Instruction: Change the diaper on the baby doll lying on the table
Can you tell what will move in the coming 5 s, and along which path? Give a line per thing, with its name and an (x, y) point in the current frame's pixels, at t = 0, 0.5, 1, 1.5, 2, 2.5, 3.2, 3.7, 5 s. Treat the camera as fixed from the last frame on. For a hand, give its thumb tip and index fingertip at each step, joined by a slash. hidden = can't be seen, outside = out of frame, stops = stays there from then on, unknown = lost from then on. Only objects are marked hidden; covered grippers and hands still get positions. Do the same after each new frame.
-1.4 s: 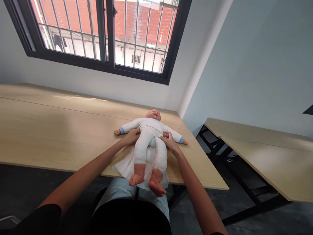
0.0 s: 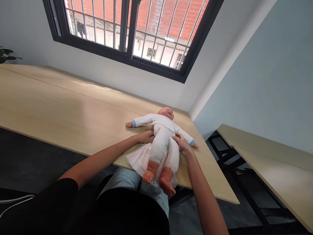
white disposable diaper: (152, 157) (152, 156) (152, 153) (152, 154) (152, 154) (152, 153) (153, 153) (157, 154) (156, 139)
right hand: (172, 138)/(174, 133) (172, 138)/(174, 133) (172, 138)/(174, 133) (172, 138)/(173, 133) (171, 138)/(173, 133) (171, 138)/(173, 133) (172, 137)/(174, 133) (173, 132)/(175, 132) (155, 141)/(155, 142)

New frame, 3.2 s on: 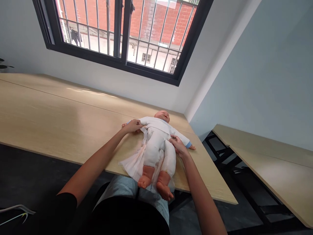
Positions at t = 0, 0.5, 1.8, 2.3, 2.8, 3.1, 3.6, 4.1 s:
white disposable diaper: (150, 157) (154, 158) (151, 143) (155, 140) (156, 141) (157, 140) (157, 143) (157, 143)
left hand: (142, 128)/(139, 130) (141, 130)/(137, 130) (145, 146)/(145, 136) (148, 146)/(145, 138) (153, 129)/(148, 131) (148, 123)/(146, 121) (173, 147)/(174, 146) (173, 144)/(170, 144)
right hand: (168, 140)/(170, 136) (169, 135)/(171, 135) (150, 146)/(150, 146) (159, 125)/(164, 131) (164, 129)/(164, 131) (165, 129)/(167, 130) (175, 128)/(175, 129) unknown

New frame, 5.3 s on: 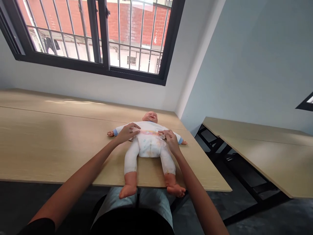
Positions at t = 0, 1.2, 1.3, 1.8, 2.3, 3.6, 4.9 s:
left hand: (140, 131)/(140, 130) (135, 139)/(132, 142) (133, 139)/(130, 141) (130, 132)/(129, 134) (130, 128)/(129, 130) (133, 128)/(131, 129) (140, 137)/(146, 135)
right hand: (163, 131)/(159, 133) (132, 135)/(130, 133) (134, 136)/(132, 135) (134, 141)/(133, 127) (134, 140)/(132, 130) (141, 131)/(137, 125) (149, 134)/(144, 126)

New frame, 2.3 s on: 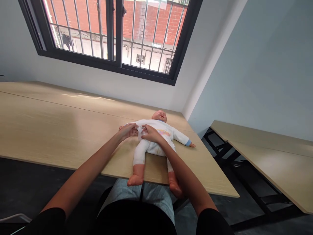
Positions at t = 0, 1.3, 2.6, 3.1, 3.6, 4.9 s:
left hand: (139, 126)/(138, 127) (143, 126)/(141, 127) (149, 135)/(154, 133) (154, 139)/(158, 135) (162, 147)/(167, 143) (150, 150)/(149, 149)
right hand: (143, 137)/(140, 128) (150, 130)/(146, 123) (158, 132)/(153, 125) (167, 137)/(165, 134) (166, 135)/(166, 136) (166, 153)/(167, 152)

